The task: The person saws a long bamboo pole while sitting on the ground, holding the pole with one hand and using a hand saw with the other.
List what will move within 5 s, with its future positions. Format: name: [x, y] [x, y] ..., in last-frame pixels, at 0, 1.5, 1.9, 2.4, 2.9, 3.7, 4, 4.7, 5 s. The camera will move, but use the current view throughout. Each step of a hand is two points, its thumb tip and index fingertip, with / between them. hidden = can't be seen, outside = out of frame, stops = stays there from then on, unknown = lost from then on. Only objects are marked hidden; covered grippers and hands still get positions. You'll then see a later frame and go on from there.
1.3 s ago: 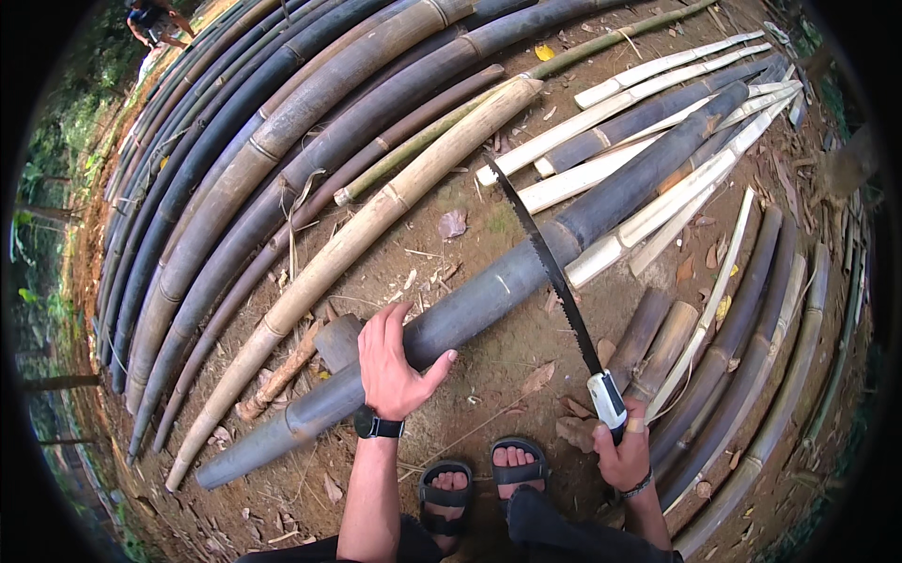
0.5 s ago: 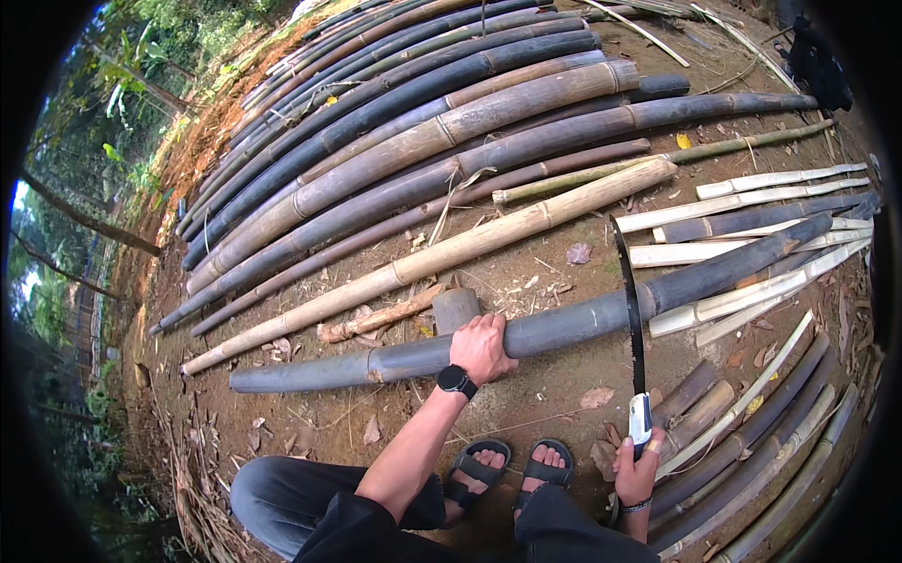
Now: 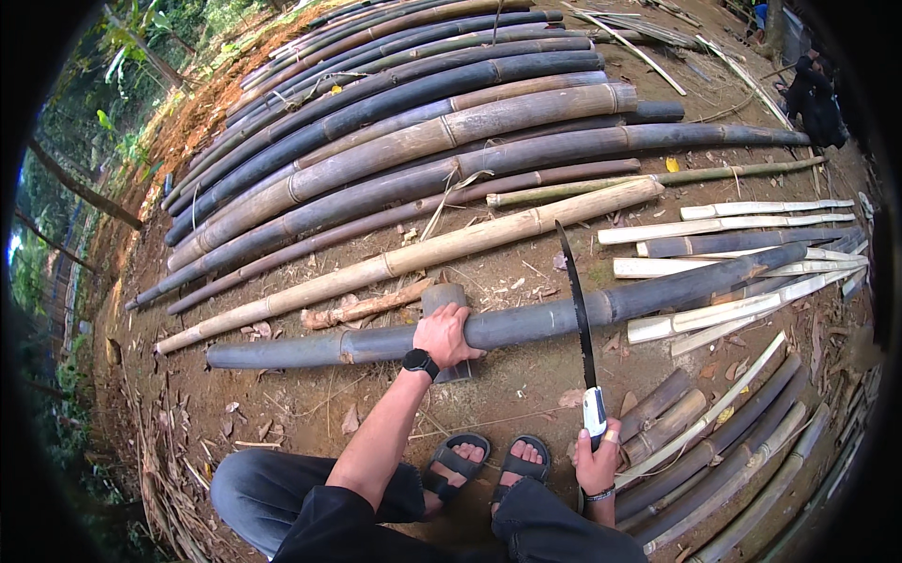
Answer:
hand saw with black blade and white handle: [586, 346] [568, 348] [567, 349] [567, 340] [566, 346] [562, 339] [565, 347] [562, 339] [561, 337]
long dark gray bamboo pole: [516, 325] [536, 314] [535, 309] [532, 313] [532, 312] [529, 317] stops
left hand: [480, 353]/[466, 314] [496, 348]/[489, 299] [495, 337]/[482, 307] stops
right hand: [584, 431]/[597, 423] [563, 411]/[577, 413] [566, 410]/[585, 409] [568, 406]/[593, 401] [565, 412]/[590, 409] [563, 404]/[589, 398] [566, 410]/[592, 406] [564, 408]/[590, 400] [564, 403]/[589, 396]

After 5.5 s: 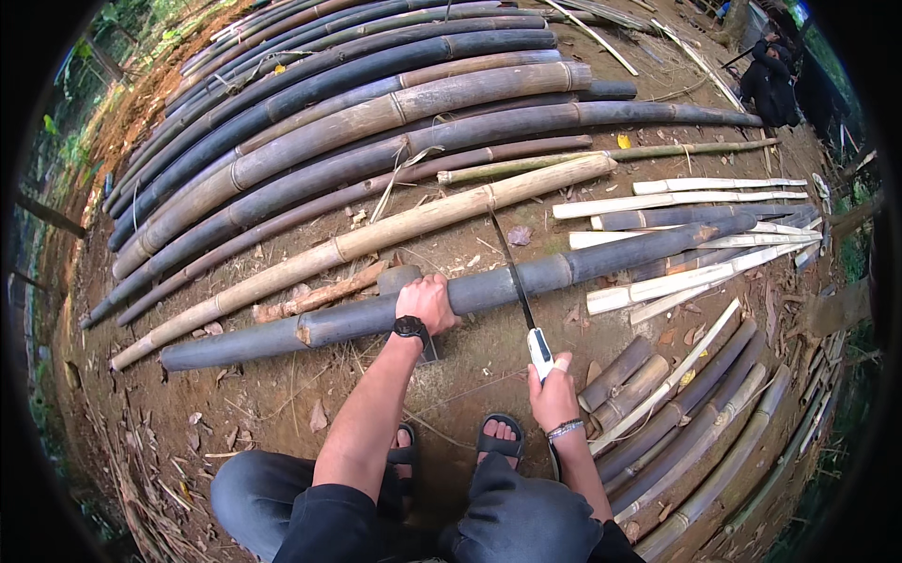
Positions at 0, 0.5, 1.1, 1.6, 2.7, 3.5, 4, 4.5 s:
hand saw with black blade and white handle: [526, 308] [528, 332] [525, 313] [528, 322] [523, 316] [522, 309] [527, 309] [532, 332]
right hand: [533, 377]/[557, 369] [533, 388]/[557, 380] [529, 380]/[552, 370] [536, 400]/[557, 385] [531, 390]/[551, 377] [530, 384]/[552, 374] [536, 393]/[559, 381] [537, 407]/[559, 393]

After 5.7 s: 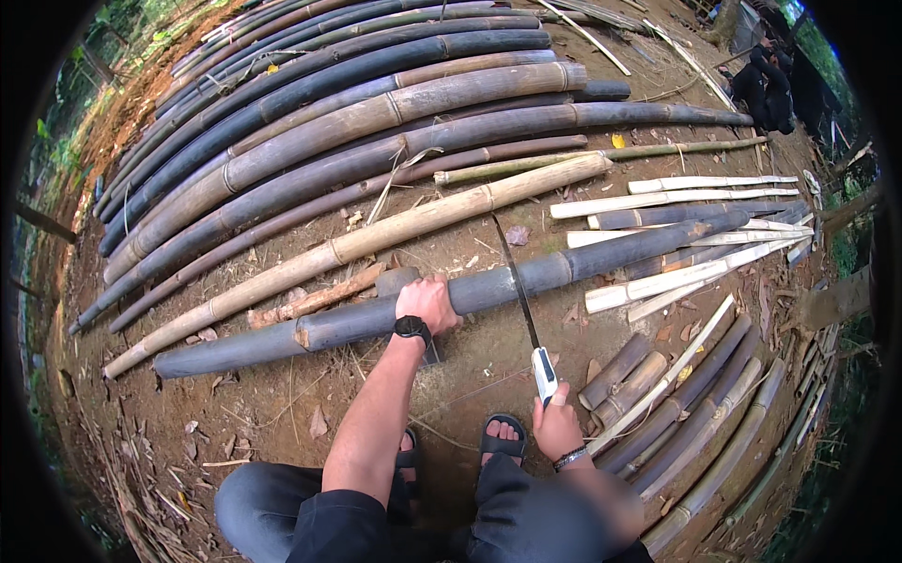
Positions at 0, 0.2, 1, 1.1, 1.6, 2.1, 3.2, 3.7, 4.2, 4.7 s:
hand saw with black blade and white handle: [530, 324] [532, 336] [517, 304] [522, 332] [522, 309] [524, 304] [531, 335] [525, 318] [529, 300] [532, 338]
right hand: [535, 402]/[558, 386] [538, 399]/[559, 385] [524, 380]/[546, 367] [533, 399]/[554, 386] [534, 391]/[558, 376] [532, 385]/[555, 369] [535, 396]/[559, 378] [538, 394]/[559, 381] [538, 382]/[562, 365] [537, 403]/[561, 387]

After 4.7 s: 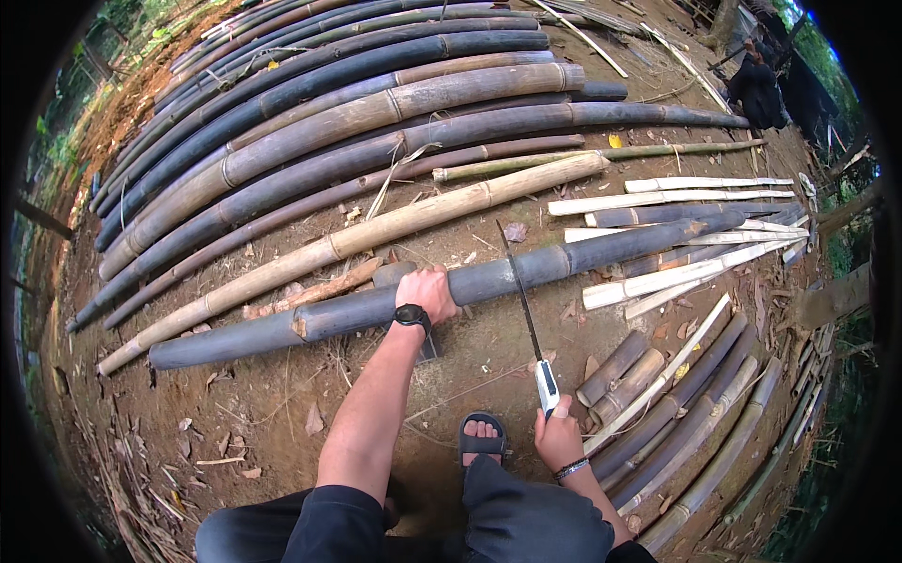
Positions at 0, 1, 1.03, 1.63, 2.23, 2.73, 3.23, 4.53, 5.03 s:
hand saw with black blade and white handle: [533, 334] [517, 287] [518, 282] [596, 300] [552, 312] [552, 321] [524, 330] [525, 306] [532, 337]
right hand: [538, 399]/[561, 382] [529, 370]/[552, 354] [528, 365]/[551, 349] [580, 390]/[601, 372] [553, 400]/[569, 386] [552, 401]/[569, 383] [535, 404]/[557, 390] [530, 386]/[554, 374] [536, 403]/[558, 393]

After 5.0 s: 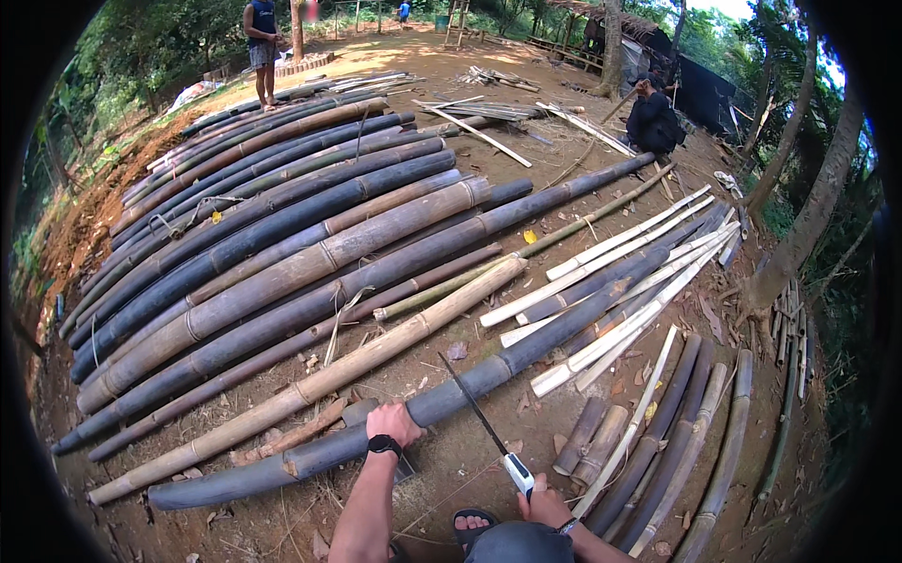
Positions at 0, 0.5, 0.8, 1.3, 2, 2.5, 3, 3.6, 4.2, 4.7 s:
hand saw with black blade and white handle: [493, 435] [480, 421] [486, 429] [485, 407] [501, 443] [486, 420] [484, 401] [482, 404] [488, 418] [485, 399]
right hand: [513, 487]/[531, 473] [510, 483]/[529, 466] [518, 486]/[534, 472] [513, 476]/[532, 458] [520, 488]/[538, 471] [513, 478]/[531, 461] [514, 466]/[531, 453] [511, 469]/[528, 455] [518, 475]/[533, 461] [515, 469]/[531, 452]

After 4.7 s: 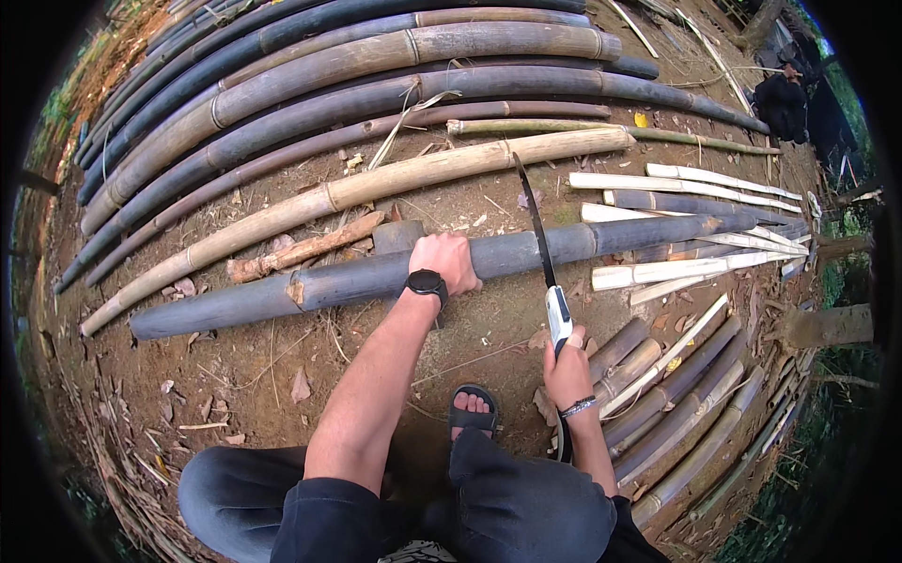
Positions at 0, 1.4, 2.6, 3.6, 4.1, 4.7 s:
hand saw with black blade and white handle: [548, 270] [551, 271] [547, 285] [552, 274] [551, 312] [554, 307]

